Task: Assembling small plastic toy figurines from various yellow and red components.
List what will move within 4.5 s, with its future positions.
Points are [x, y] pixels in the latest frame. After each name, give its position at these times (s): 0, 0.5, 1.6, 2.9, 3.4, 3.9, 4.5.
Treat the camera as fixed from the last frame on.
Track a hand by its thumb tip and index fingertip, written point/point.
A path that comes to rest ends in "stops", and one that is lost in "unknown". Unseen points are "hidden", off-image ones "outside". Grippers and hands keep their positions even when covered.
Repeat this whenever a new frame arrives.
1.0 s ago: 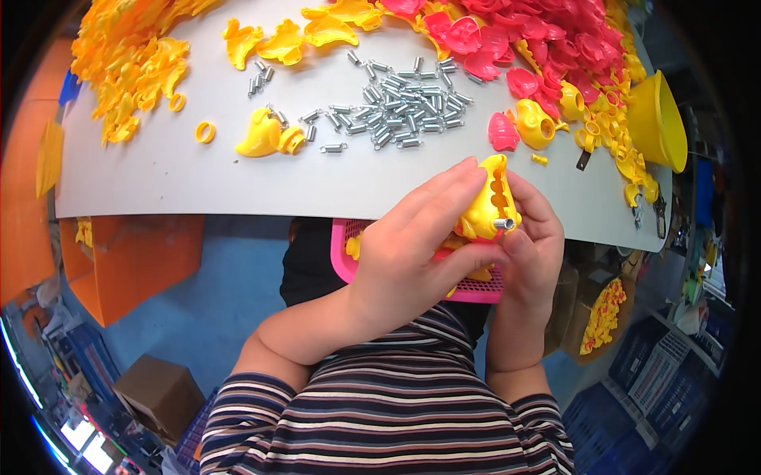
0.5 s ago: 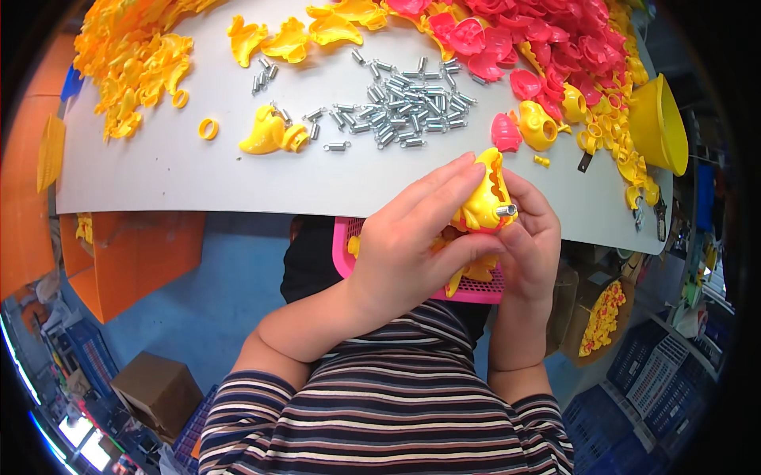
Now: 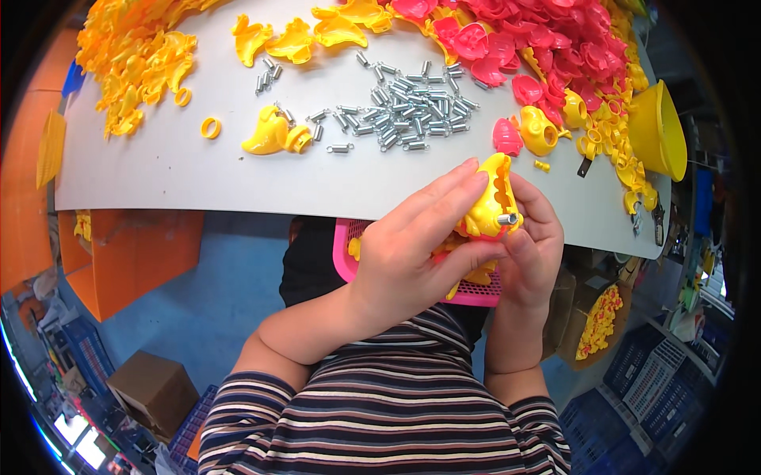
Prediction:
yellow toy body half with red belly and spring: [485, 211] [478, 199] [427, 208] [426, 202] [428, 201] [428, 203] [415, 178]
yellow toy body half shell: [511, 194] [507, 184] [548, 180] stops
left hand: [487, 249]/[485, 174] [478, 235]/[472, 162] [408, 189]/[432, 179] [407, 190]/[434, 174] [411, 189]/[441, 175] [413, 193]/[440, 176] [420, 192]/[424, 152]
right hand: [510, 236]/[498, 170] [507, 228]/[499, 166] [534, 93]/[534, 83] [462, 15]/outside [385, 14]/[383, 8] [383, 22]/[378, 16] [466, 159]/[457, 141]

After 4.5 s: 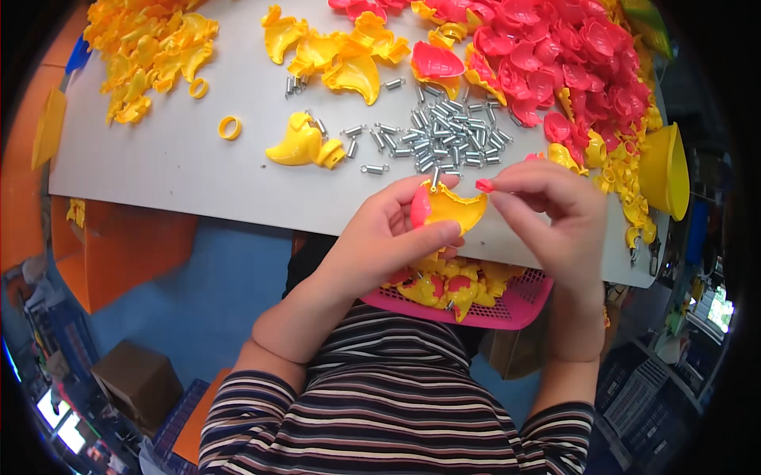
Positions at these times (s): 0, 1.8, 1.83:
yellow toy body half with red belly and spring: [447, 210] [469, 228] [469, 228]
small red plastic piece: [484, 185] [485, 218] [483, 217]
left hand: [455, 228]/[456, 183] [473, 246]/[475, 201] [475, 246]/[476, 200]
right hand: [502, 200]/[497, 183] [491, 238]/[494, 228] [492, 237]/[492, 226]

